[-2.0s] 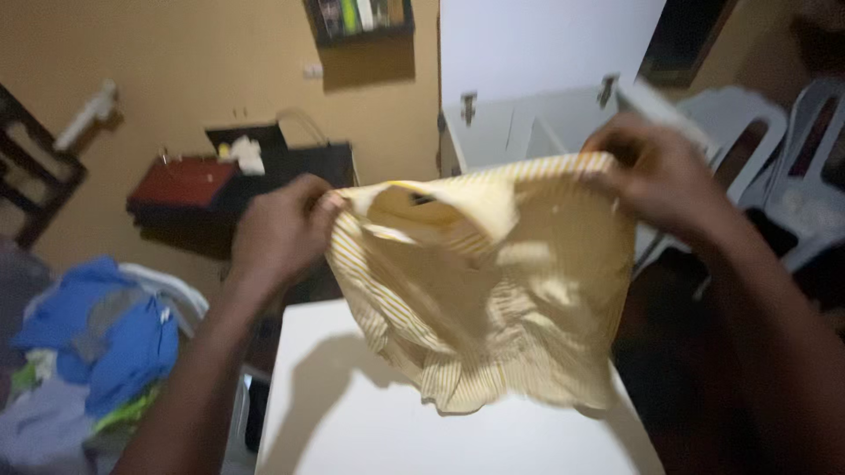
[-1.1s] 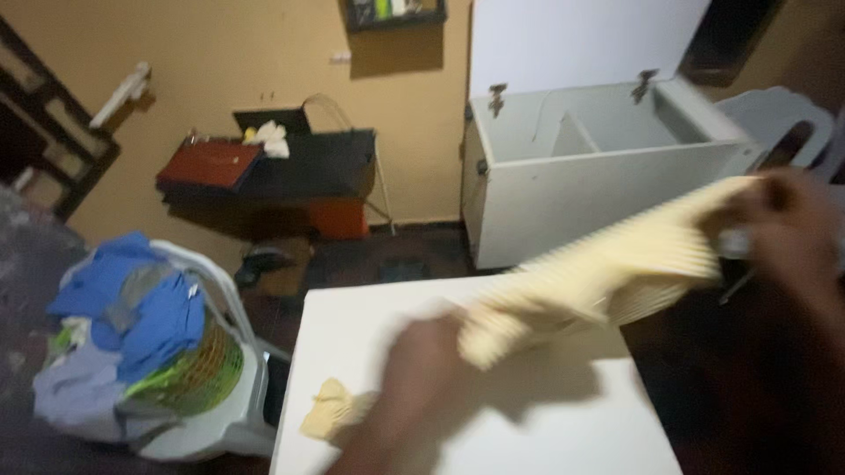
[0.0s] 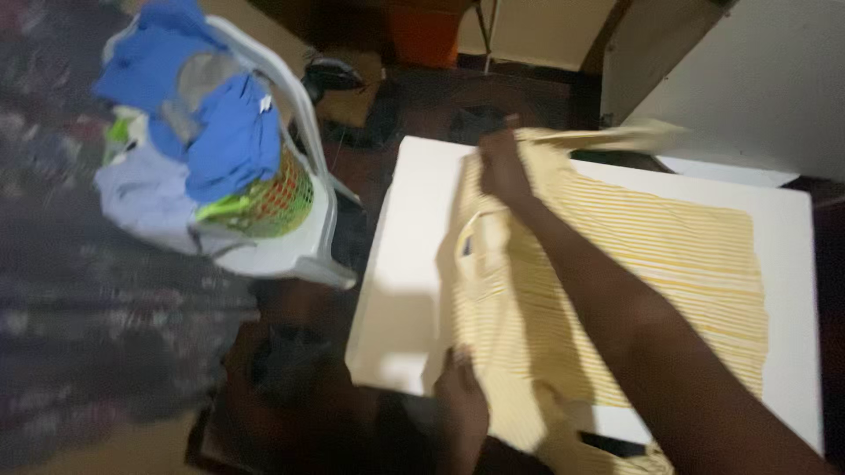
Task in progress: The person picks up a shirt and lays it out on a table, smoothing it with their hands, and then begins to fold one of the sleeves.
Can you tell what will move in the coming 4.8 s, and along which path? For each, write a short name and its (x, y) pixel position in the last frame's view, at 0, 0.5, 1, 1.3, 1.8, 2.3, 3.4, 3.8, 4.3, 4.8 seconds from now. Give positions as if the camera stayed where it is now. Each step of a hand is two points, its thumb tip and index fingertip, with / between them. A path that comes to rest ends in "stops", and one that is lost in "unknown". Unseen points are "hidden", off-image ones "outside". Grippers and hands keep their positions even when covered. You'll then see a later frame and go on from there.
yellow and white striped shirt: (594, 290) (604, 297) (545, 292) (555, 295) (559, 292) (583, 316) (625, 301) (613, 305) (635, 306) (624, 303)
left hand: (465, 351)/(469, 349) (421, 350)/(407, 354) (409, 374)/(402, 395) (429, 389)/(422, 402) (416, 402)/(404, 416) (657, 306)/(644, 303) (681, 222)/(694, 210) (517, 181)/(491, 177) (530, 163)/(520, 158) (652, 240)/(640, 196)
right hand: (485, 164)/(484, 154) (505, 186)/(515, 161) (728, 430)/(746, 433) (691, 414)/(700, 439) (730, 446)/(736, 465) (734, 413)/(750, 426) (791, 401)/(804, 406) (727, 265)/(750, 233) (735, 255)/(775, 227) (729, 247)/(748, 213)

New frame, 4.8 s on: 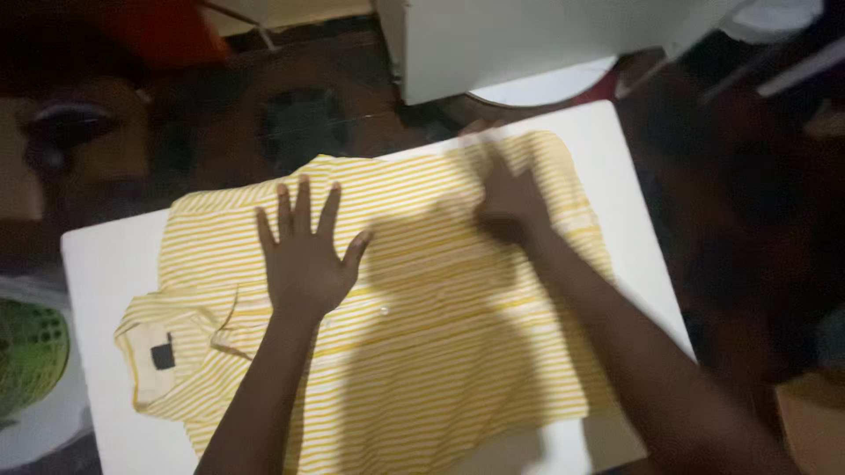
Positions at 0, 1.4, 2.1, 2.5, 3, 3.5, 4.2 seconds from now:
yellow and white striped shirt: (389, 310) (392, 309) (378, 323) (412, 308) (384, 315) (380, 334) (380, 345)
left hand: (368, 231)/(334, 185) (372, 236)/(335, 187) (365, 241)/(330, 188) (274, 401)/(255, 410) outside outside (377, 466)/(354, 433)
right hand: (481, 187)/(483, 142) (566, 128)/(602, 89) (643, 195)/(697, 167) (593, 422)/(605, 412) (571, 426)/(583, 425) (586, 437)/(605, 443) (399, 467)/(407, 400)

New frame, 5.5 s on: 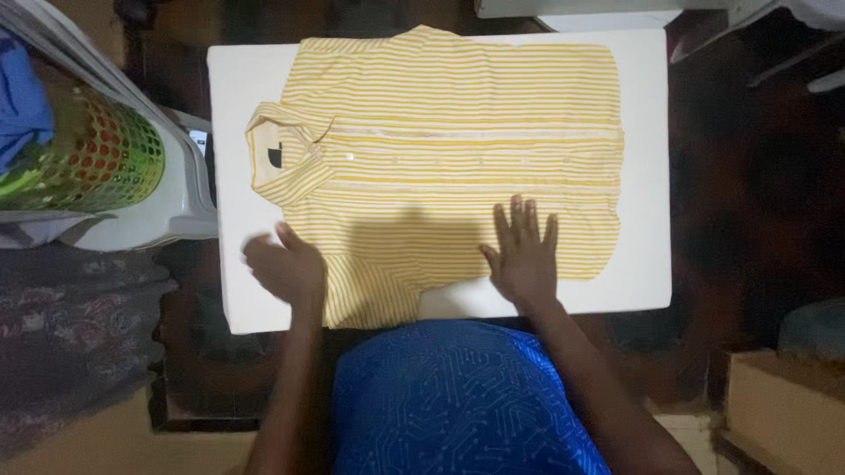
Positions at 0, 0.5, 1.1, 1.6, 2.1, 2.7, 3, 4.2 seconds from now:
yellow and white striped shirt: (442, 165) (443, 163) (438, 168) (458, 166) (453, 172) (464, 172) (454, 170) (452, 168)
left hand: (286, 216)/(265, 229) (290, 224)/(279, 234) (265, 212)/(262, 220) (398, 243)/(359, 208) (402, 249)/(359, 209) (454, 217)/(449, 180) (447, 214)/(444, 178) (409, 225)/(389, 181)
right hand: (481, 245)/(499, 204) (473, 245)/(489, 206) (458, 251)/(472, 211) (585, 233)/(628, 205) (477, 240)/(500, 196) (456, 222)/(467, 183) (595, 204)/(634, 177) (478, 231)/(504, 189)

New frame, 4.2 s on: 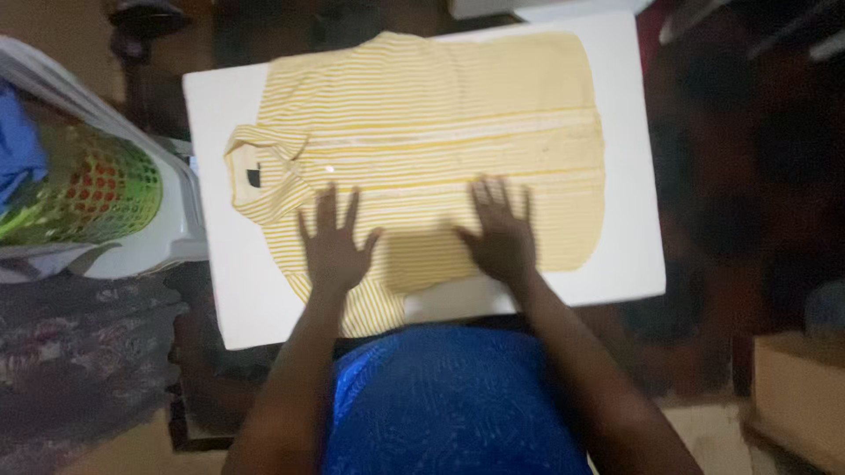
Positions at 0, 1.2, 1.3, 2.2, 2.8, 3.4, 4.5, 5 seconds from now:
yellow and white striped shirt: (422, 169) (431, 166) (435, 165) (429, 163) (435, 186) (437, 183) (421, 174) (429, 182)
left hand: (385, 229)/(362, 188) (316, 250)/(288, 222) (316, 244)/(288, 220) (293, 246)/(286, 262) (280, 280)/(275, 288) (275, 114)/(270, 129) (364, 125)/(332, 83) (372, 125)/(337, 79)
right hand: (456, 228)/(477, 184) (569, 211)/(606, 183) (561, 211)/(606, 184) (570, 224)/(605, 228) (586, 243)/(596, 256) (430, 273)/(438, 253) (386, 150)/(393, 123) (566, 71)/(590, 40)

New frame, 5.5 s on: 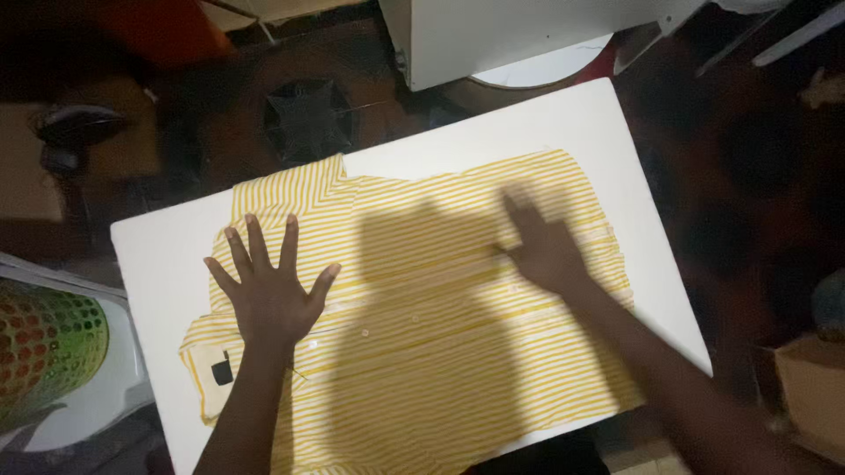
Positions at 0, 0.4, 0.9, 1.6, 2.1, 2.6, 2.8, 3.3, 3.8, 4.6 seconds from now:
yellow and white striped shirt: (420, 319) (408, 314) (409, 322) (387, 343) (400, 342) (406, 339) (409, 329) (407, 330) (406, 331) (402, 319)
left hand: (335, 269)/(288, 219) (329, 265)/(281, 215) (326, 271)/(278, 221) (208, 447)/(175, 461) (173, 411)/(156, 417) (228, 375)/(212, 405) (216, 368)/(207, 381) (221, 393)/(200, 377) (154, 380)/(136, 369) (127, 446)/(129, 444)
right hand: (493, 247)/(509, 195) (558, 250)/(587, 210) (603, 285)/(636, 241) (579, 275)/(590, 277) (588, 280)/(597, 277) (598, 273)/(605, 272) (602, 272)/(604, 267) (595, 274)/(605, 267) (594, 291)/(608, 273) (613, 366)/(646, 347)

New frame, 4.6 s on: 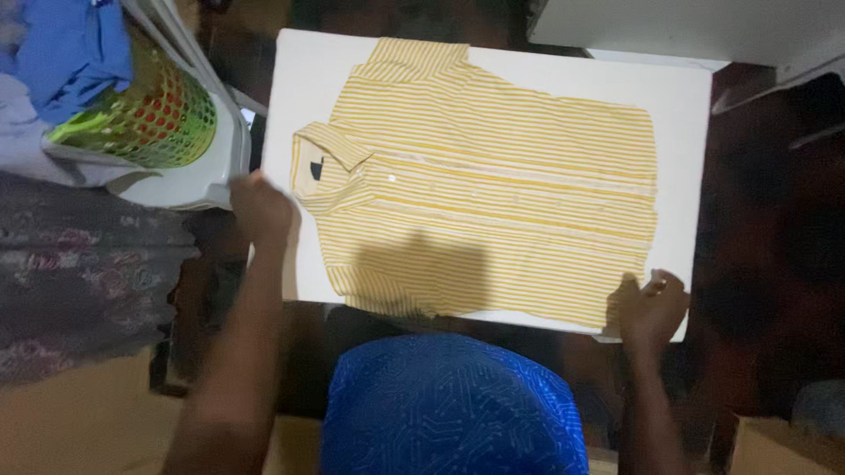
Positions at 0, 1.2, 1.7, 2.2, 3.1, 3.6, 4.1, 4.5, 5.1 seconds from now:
yellow and white striped shirt: (478, 195) (428, 343) (537, 448) (431, 284) (449, 202) (450, 216) (460, 203) (462, 197) (458, 208)
left hand: (267, 183)/(267, 184) (284, 248)/(285, 256) (300, 165)/(301, 168) (279, 208)/(293, 213) (370, 295)/(347, 296) (370, 308)/(351, 320) (359, 67)/(352, 34) (331, 249)/(303, 257) (329, 263)/(322, 268)
right hand: (628, 279)/(659, 277) (711, 340)/(715, 338) (703, 300)/(703, 296) (735, 252)/(723, 245) (593, 252)/(590, 262) (611, 303)/(625, 304) (591, 302)/(628, 301) (611, 304)/(631, 311) (601, 170)/(619, 154)

